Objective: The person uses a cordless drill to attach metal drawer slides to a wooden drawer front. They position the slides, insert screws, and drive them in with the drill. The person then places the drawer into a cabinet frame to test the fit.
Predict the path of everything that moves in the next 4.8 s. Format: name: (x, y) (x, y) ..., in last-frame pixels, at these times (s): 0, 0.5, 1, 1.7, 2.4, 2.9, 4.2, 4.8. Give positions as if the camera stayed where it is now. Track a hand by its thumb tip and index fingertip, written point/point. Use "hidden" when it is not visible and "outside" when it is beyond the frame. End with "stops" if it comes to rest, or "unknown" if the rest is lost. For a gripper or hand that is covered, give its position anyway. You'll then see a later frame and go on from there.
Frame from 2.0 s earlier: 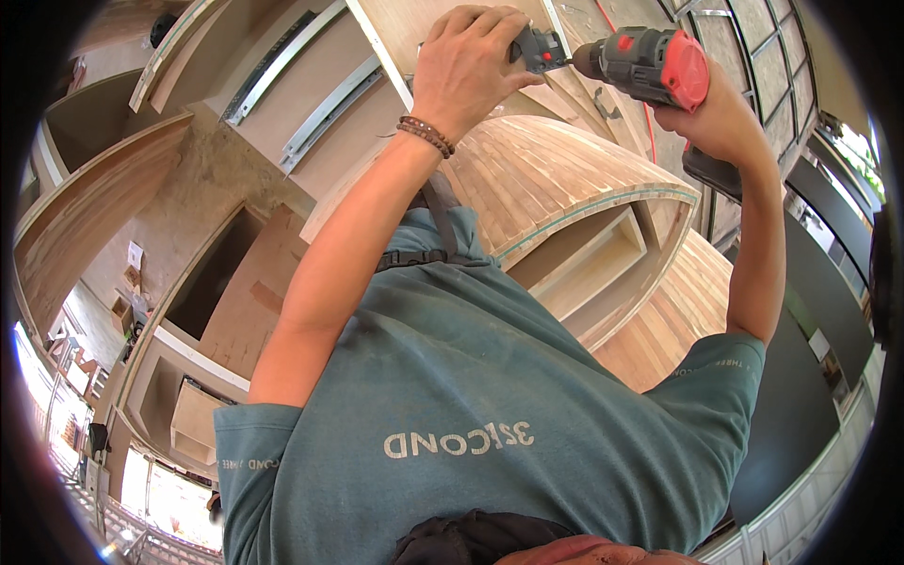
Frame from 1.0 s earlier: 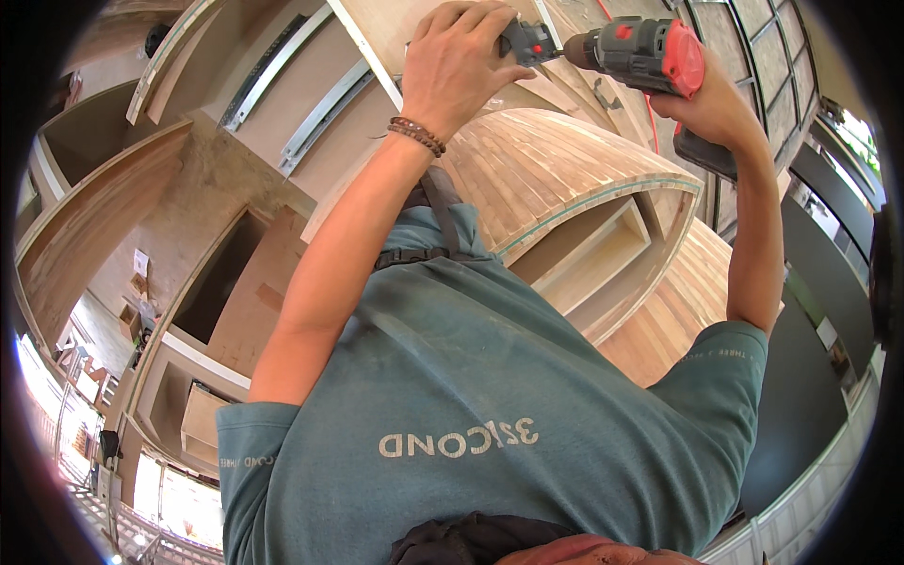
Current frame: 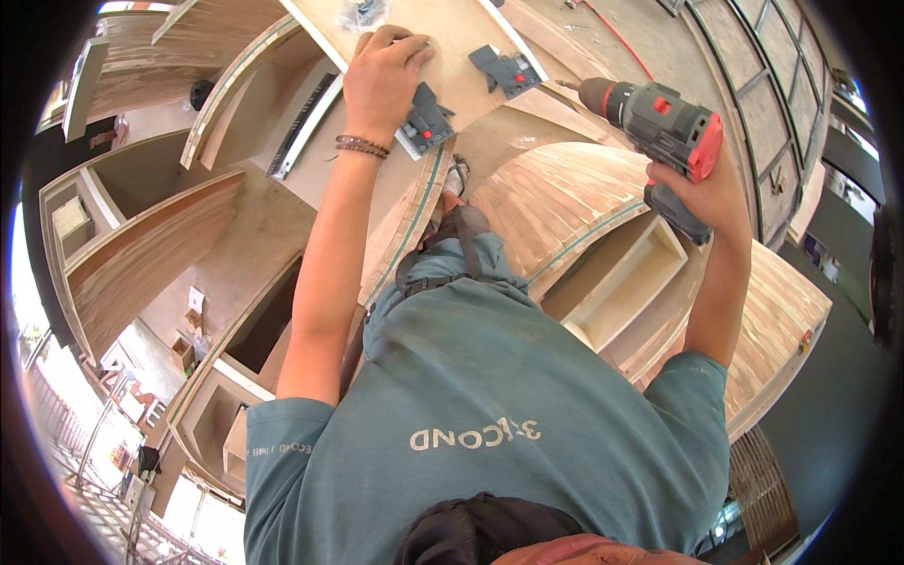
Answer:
grey and red cordless drill: (667, 127) (640, 153) (638, 156) (639, 127) (624, 87) (628, 81) (603, 76) (609, 69)
left hand: (427, 52)/(423, 40) (498, 98)/(497, 88) (514, 115)/(510, 99) (535, 120)/(512, 78) (510, 108)/(523, 84) (507, 106)/(503, 57) (505, 106)/(491, 55) (506, 103)/(490, 57)
right hand: (652, 169)/(669, 122) (616, 199)/(652, 128) (617, 199)/(650, 138) (627, 171)/(648, 114) (634, 135)/(636, 90) (640, 125)/(636, 78) (621, 105)/(612, 59) (626, 110)/(617, 61)

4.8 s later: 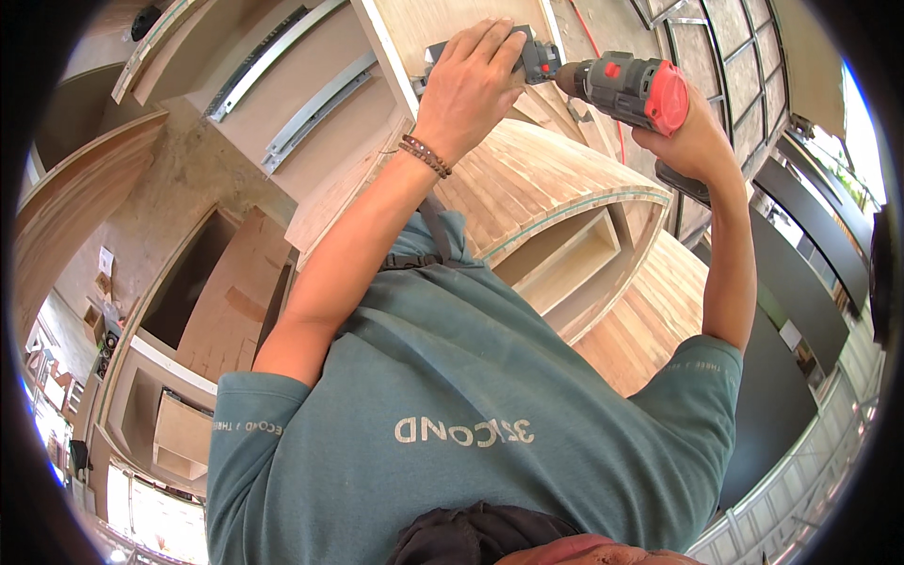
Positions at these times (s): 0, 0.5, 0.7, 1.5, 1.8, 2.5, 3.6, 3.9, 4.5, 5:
grey and red cordless drill: (633, 89) (632, 84) (628, 95) (671, 166) (570, 197) (417, 357) (550, 316) (542, 260) (521, 264) (526, 275)
small clear plastic bag of screws: outside outside outside outside outside outside (377, 3) (366, 2) outside outside
left hand: (517, 86)/(523, 38) (519, 82)/(523, 38) (519, 86)/(525, 39) outside outside outside outside outside outside outside
right hand: (637, 130)/(641, 84) (636, 121)/(639, 79) (635, 124)/(635, 92) (619, 178)/(636, 144) (489, 248)/(524, 149) (366, 392)/(409, 318) (527, 337)/(561, 298) (519, 281)/(546, 249) (497, 284)/(533, 262) (521, 182)/(526, 167)

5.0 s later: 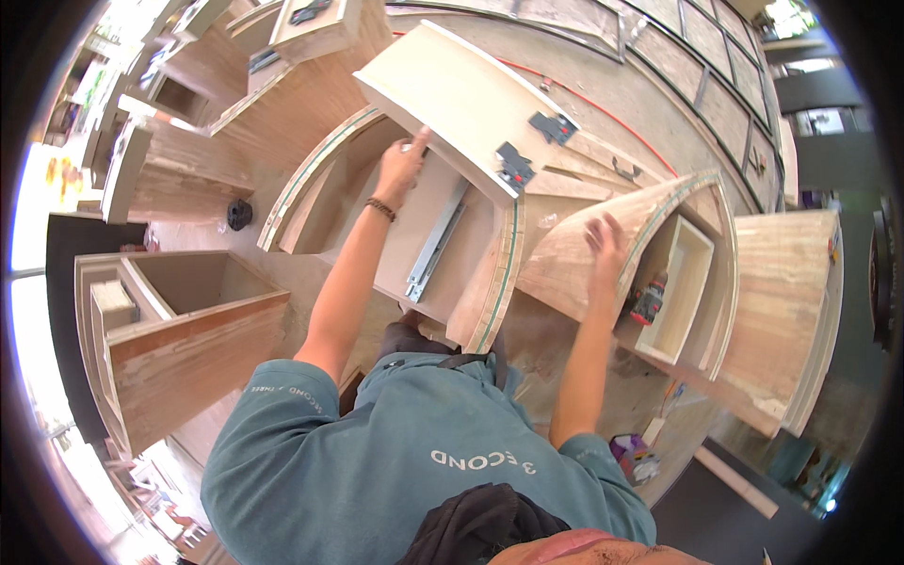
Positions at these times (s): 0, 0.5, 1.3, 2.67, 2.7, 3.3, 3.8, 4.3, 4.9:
light wooden drawer box: (466, 106) (468, 106) (407, 131) (370, 219) (368, 218) (399, 236) (408, 238) (420, 226) (415, 213)
small clear plastic bag of screws: (411, 147) (396, 163) (371, 192) (364, 277) (361, 275) hidden hidden hidden (345, 234)
left hand: (429, 131)/(421, 149) (455, 122)/(450, 136) (382, 171)/(374, 177) (368, 235)/(386, 247) (367, 234)/(382, 248) (371, 250)/(381, 257) (375, 257)/(375, 230) (382, 241)/(381, 217) (352, 237)/(359, 224)
right hand: (604, 225)/(603, 216) (565, 131)/(547, 123) (562, 162)/(565, 141) (349, 273)/(389, 268) (346, 273)/(385, 268) (345, 315)/(370, 316) (364, 313)/(375, 309) (373, 300)/(382, 293) (369, 286)/(386, 269)

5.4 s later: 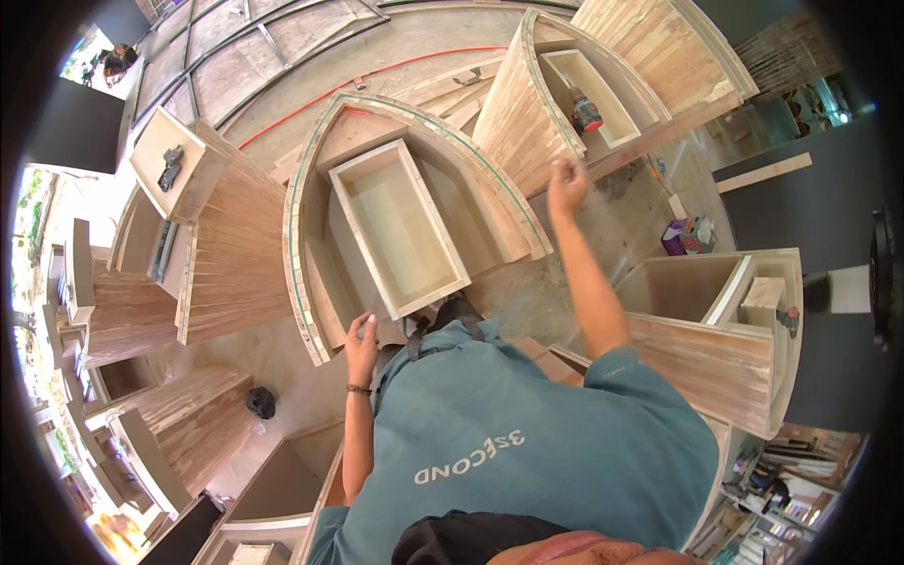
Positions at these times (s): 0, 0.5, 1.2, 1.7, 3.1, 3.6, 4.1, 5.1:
grey and red cordless drill: (586, 113) (578, 114) (590, 116) (686, 176) (340, 99) (316, 96) stops
small clear plastic bag of screws: (363, 331) (359, 390) hidden hidden (162, 273) (155, 244) (182, 237) (199, 244)
left hand: (372, 318)/(373, 317) (363, 374)/(365, 380) (368, 412)/(372, 421) (322, 419)/(327, 425) (154, 270)/(169, 256) (145, 235)/(159, 224) (170, 216)/(192, 215) (191, 225)/(204, 233)
right hand: (554, 163)/(562, 162) (565, 120)/(589, 116) (603, 99)/(621, 103) (659, 147)/(665, 128) (345, 106)/(365, 102) (327, 140)/(350, 139) (185, 223)/(192, 215) (196, 236)/(212, 222)

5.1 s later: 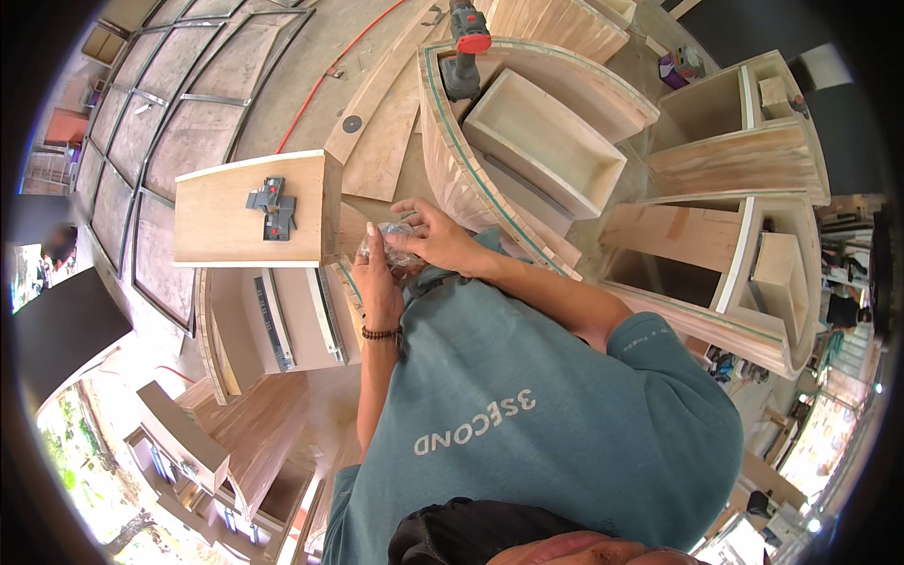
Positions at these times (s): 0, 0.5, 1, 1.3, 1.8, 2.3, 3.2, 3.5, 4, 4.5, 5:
small clear plastic bag of screws: (395, 244) (397, 252) (393, 251) (405, 262) (448, 271) (528, 298) (555, 301) (541, 300) (528, 300) stops
left hand: (372, 230)/(389, 231) (375, 239)/(389, 253) (391, 248)/(393, 272) (409, 256)/(417, 271) (438, 259)/(444, 275) (513, 283)/(521, 293) (554, 242)/(535, 233) (552, 243)/(534, 234) (547, 245)/(529, 232) (539, 244)/(528, 236) (543, 243)/(530, 247)
right hand: (393, 235)/(394, 213) (401, 250)/(397, 235) (409, 248)/(399, 244) (414, 269)/(414, 264) (450, 276)/(451, 273) (539, 305)/(535, 293) (557, 309)/(560, 301) (541, 308)/(545, 297) (527, 311)/(533, 298) (528, 309)/(533, 298) (521, 315)/(524, 307)

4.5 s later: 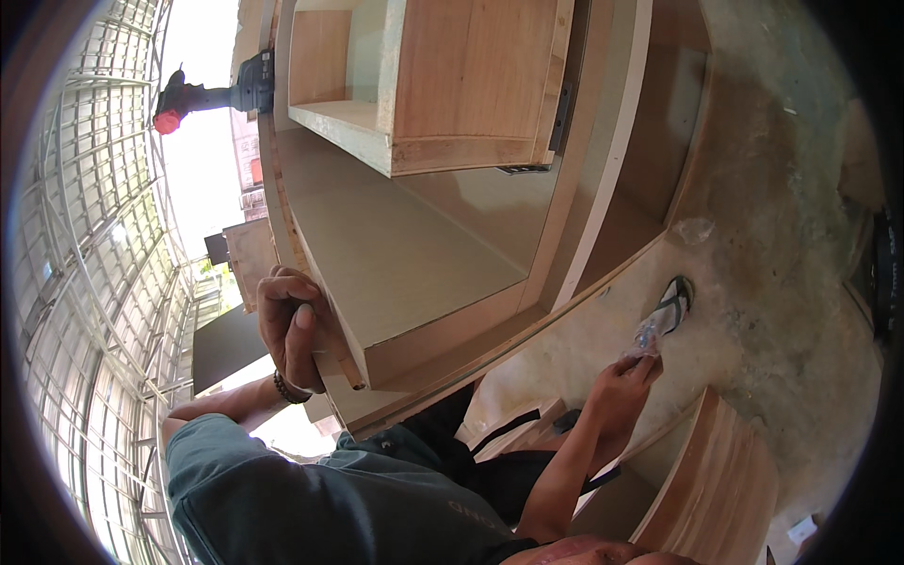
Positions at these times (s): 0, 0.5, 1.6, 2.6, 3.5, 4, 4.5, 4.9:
small clear plastic bag of screws: (643, 340) (644, 344) (639, 513) (392, 510) (335, 460) (424, 477) (543, 492) (613, 424)
left hand: (301, 314)/(306, 291) (317, 310)/(332, 310) (359, 292)/(362, 281) (368, 473)/(432, 469) (322, 400)/(401, 447) (445, 443)/(463, 477) (563, 474)/(575, 477) (616, 410)/(617, 400)
right hand: (641, 361)/(655, 340) (632, 367)/(642, 352) (633, 514)/(645, 511) (366, 538)/(386, 536) (302, 483)/(322, 492) (384, 503)/(406, 507) (538, 526)/(555, 519) (605, 444)/(617, 442)

